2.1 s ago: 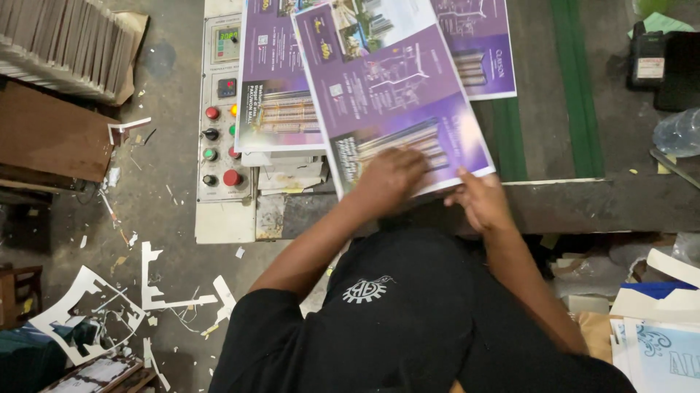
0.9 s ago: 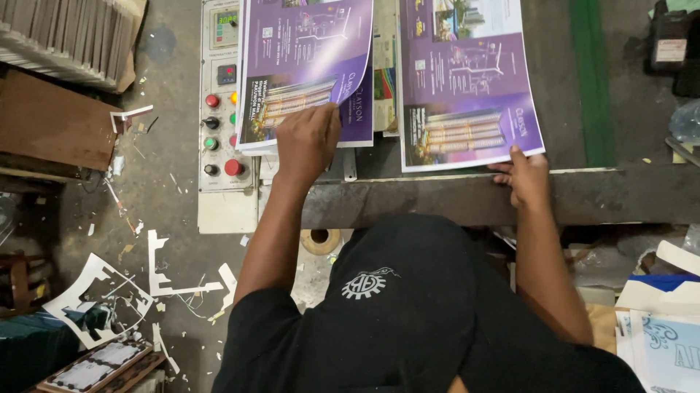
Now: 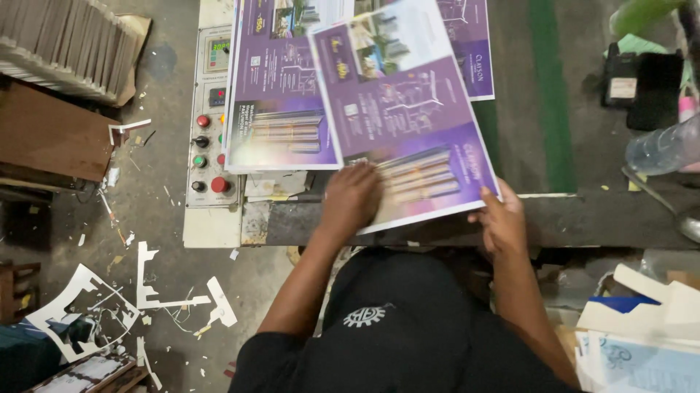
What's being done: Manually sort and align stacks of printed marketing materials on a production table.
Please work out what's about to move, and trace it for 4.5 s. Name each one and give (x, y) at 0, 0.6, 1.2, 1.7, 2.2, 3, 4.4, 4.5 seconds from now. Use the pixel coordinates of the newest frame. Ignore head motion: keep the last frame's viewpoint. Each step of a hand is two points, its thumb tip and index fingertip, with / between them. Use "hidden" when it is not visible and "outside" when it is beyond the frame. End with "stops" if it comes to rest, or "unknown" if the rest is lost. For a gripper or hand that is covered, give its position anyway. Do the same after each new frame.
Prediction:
purple brochure sheet: (402, 115) (463, 145) (437, 89) (409, 53) (409, 53) hidden hidden hidden
purple brochure sheet: (282, 76) (302, 80) (289, 92) (305, 99) (395, 108) (452, 101) (433, 24) (433, 24)
purple brochure sheet: hidden hidden hidden (240, 109) (240, 109) (296, 85) (448, 119) (455, 131)
left hand: (381, 186)/(378, 174) (346, 172)/(330, 142) (331, 180)/(326, 170) (377, 185)/(375, 172) (361, 194)/(360, 177) (338, 186)/(333, 170) (350, 194)/(338, 158) (335, 178)/(335, 157)
right hand: (481, 187)/(478, 175) (528, 221)/(528, 206) (517, 170)/(526, 160) (419, 203)/(412, 190) (483, 190)/(479, 186) (513, 180)/(510, 177) (524, 210)/(521, 206) (528, 218)/(524, 215)

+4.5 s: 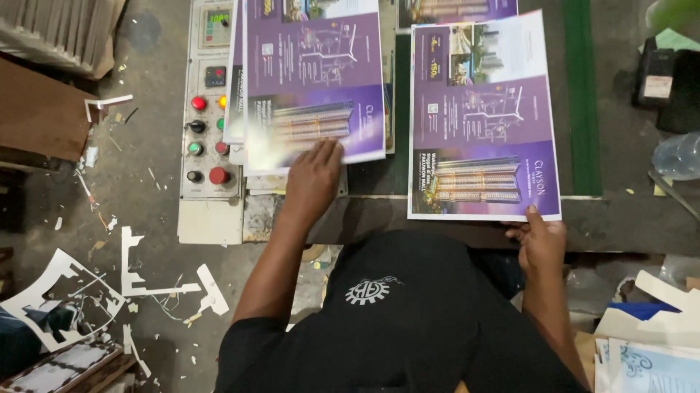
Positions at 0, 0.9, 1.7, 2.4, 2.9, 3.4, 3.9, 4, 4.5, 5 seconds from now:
purple brochure sheet: (481, 118) (451, 20) (451, 20) hidden hidden hidden hidden hidden hidden hidden
purple brochure sheet: (314, 66) (315, 66) (469, 119) (458, 86) (467, 47) (467, 47) (467, 47) hidden hidden hidden
purple brochure sheet: hidden (238, 65) (238, 65) (304, 69) (351, 95) (426, 117) (468, 127) (460, 126) (448, 72) (468, 44)
purple brochure sheet: hidden hidden hidden hidden (252, 66) (252, 66) (297, 59) (293, 61) (297, 70) (355, 102)
left hand: (338, 166)/(338, 144) (366, 168)/(368, 157) (339, 155)/(327, 121) (331, 130)/(328, 126) (421, 194)/(418, 184) (351, 154)/(344, 128) (319, 122)/(321, 115) (322, 125)/(323, 123) (348, 147)/(346, 144) (440, 212)/(436, 193)
right hand: (530, 206)/(525, 204) (474, 178)/(476, 165) (530, 202)/(526, 200) (496, 168)/(490, 169) (440, 194)/(433, 184) (512, 191)/(508, 187) (527, 215)/(521, 213) (519, 212)/(513, 210) (505, 170)/(505, 165) (447, 189)/(433, 194)

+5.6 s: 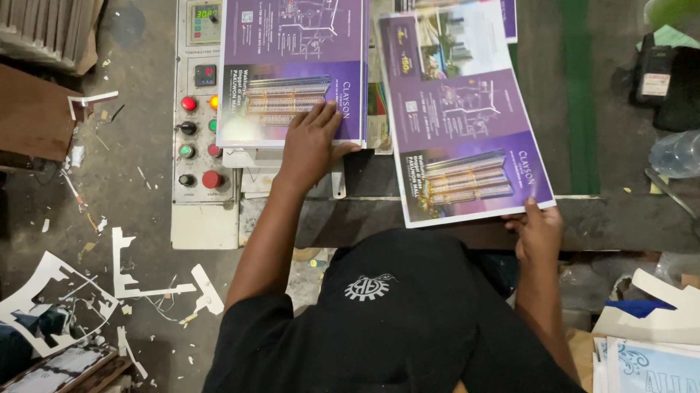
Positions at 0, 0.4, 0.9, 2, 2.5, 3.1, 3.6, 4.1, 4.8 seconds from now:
purple brochure sheet: (462, 112) (471, 118) (466, 90) outside outside hidden hidden hidden hidden
purple brochure sheet: (293, 52) (297, 51) (292, 41) (279, 13) (352, 25) (457, 18) outside outside hidden
purple brochure sheet: hidden hidden hidden hidden (237, 15) (237, 15) (281, 18) outside (457, 21)
left hand: (357, 146)/(337, 110) (348, 121)/(347, 115) (340, 125)/(341, 123) (324, 116)/(323, 108) (426, 125)/(427, 112) (340, 142)/(320, 99) (331, 123)/(332, 120) (312, 98)/(312, 94) (366, 132)/(354, 102)
right hand: (530, 197)/(526, 195) (531, 204)/(525, 202) (516, 183)/(512, 180) (490, 5)/(482, 10) (404, 162)/(402, 148) (497, 118)/(493, 116) (484, 69)/(478, 67) (464, 51)/(466, 40) (526, 121)/(520, 127)

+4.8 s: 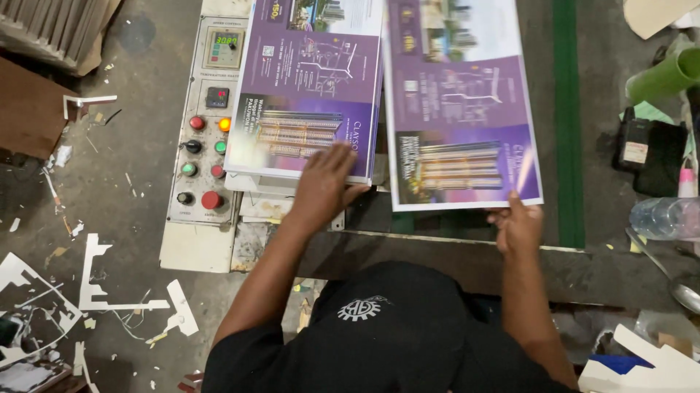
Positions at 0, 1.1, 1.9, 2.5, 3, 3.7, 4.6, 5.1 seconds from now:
purple brochure sheet: (459, 98) (458, 28) outside hidden hidden hidden hidden hidden
purple brochure sheet: (306, 76) (310, 61) (300, 23) (469, 37) (449, 8) outside hidden hidden
purple brochure sheet: hidden hidden hidden (306, 54) (304, 63) (371, 66) (462, 53) (459, 11)
purple brochure sheet: hidden hidden hidden hidden hidden (264, 61) (264, 61) (309, 36)
left hand: (368, 184)/(359, 154) (338, 162)/(337, 160) (321, 122)/(321, 119) (387, 158)/(383, 140) (324, 172)/(318, 154) (420, 179)/(424, 159) (338, 164)/(336, 146) (336, 146)/(332, 142)
right hand: (511, 190)/(505, 193) (493, 103)/(487, 105) (455, 75)/(450, 69) (500, 131)/(496, 127) (487, 74)/(479, 79) (439, 163)/(417, 168) (503, 130)/(496, 132) (493, 79)/(486, 80)

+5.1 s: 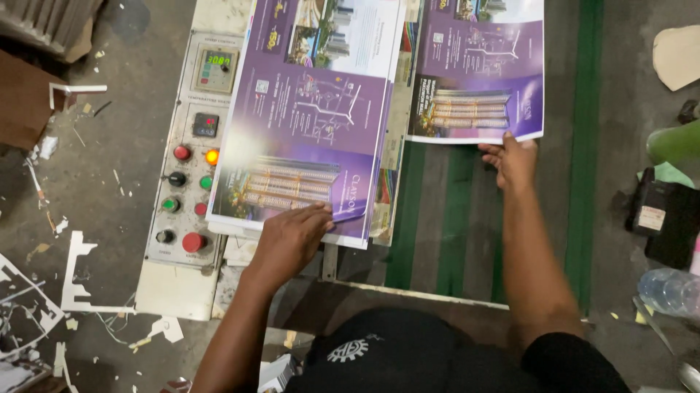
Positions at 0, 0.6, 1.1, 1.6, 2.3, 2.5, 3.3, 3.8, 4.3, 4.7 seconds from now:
purple brochure sheet: (479, 57) outside hidden hidden hidden hidden hidden hidden hidden hidden
purple brochure sheet: (306, 112) (294, 95) (442, 81) (475, 83) (475, 2) outside hidden hidden hidden hidden
purple brochure sheet: hidden hidden (298, 119) (298, 119) (298, 107) (288, 105) (482, 99) (474, 40) (478, 51) hidden
purple brochure sheet: hidden hidden hidden hidden hidden hidden (299, 115) (299, 115) (299, 122) (423, 148)
left hand: (329, 224)/(326, 217) (308, 199)/(310, 195) (412, 229)/(413, 211) (335, 235)/(326, 200) (318, 216)/(316, 207) (303, 203)/(303, 195) (334, 232)/(319, 191) (326, 234)/(320, 201) (319, 205)/(321, 197) (392, 242)/(408, 225)
right hand: (508, 130)/(501, 129) (479, 99)/(477, 92) (467, 190)/(457, 188) (513, 157)/(507, 155) (508, 58)/(499, 59) (472, 111)/(475, 98) (527, 185)/(521, 183) (505, 98)/(499, 97) (451, 194)/(446, 182) (475, 226)/(465, 225)

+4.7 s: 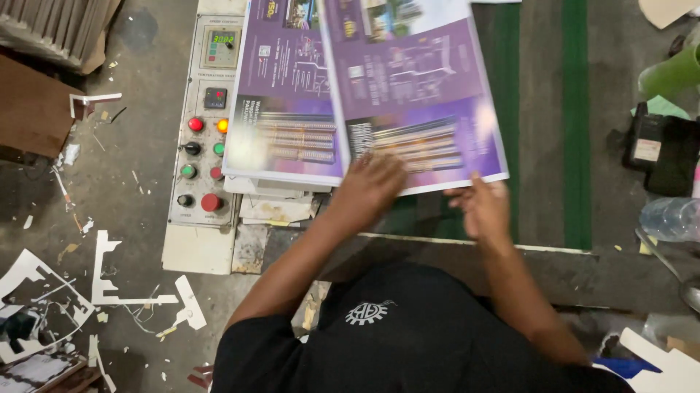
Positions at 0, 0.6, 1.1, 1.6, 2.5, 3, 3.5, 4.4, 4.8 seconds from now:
purple brochure sheet: (413, 79) (474, 55) outside outside hidden hidden hidden hidden hidden
purple brochure sheet: (282, 79) (313, 73) (309, 65) (398, 108) (473, 45) (475, 9) (475, 9) hidden hidden
purple brochure sheet: hidden hidden hidden (276, 74) (316, 76) (347, 90) (459, 106) (492, 51) (465, 9)
purple brochure sheet: hidden hidden hidden hidden hidden (251, 82) (251, 82) (314, 56) (309, 33)
left hand: (394, 187)/(408, 168) (332, 173)/(337, 165) (339, 167)/(337, 157) (423, 216)/(426, 205) (332, 173)/(332, 163) (385, 185)/(383, 177) (366, 180)/(360, 162) (331, 157)/(332, 152) (329, 152)/(329, 146)
right hand: (474, 171)/(464, 172) (515, 128)/(508, 126) (494, 98)/(493, 93) (460, 196)/(453, 192) (510, 112)/(504, 109) (450, 171)/(442, 157) (520, 188)/(515, 185) (532, 136)/(526, 136) (503, 87)/(500, 90)

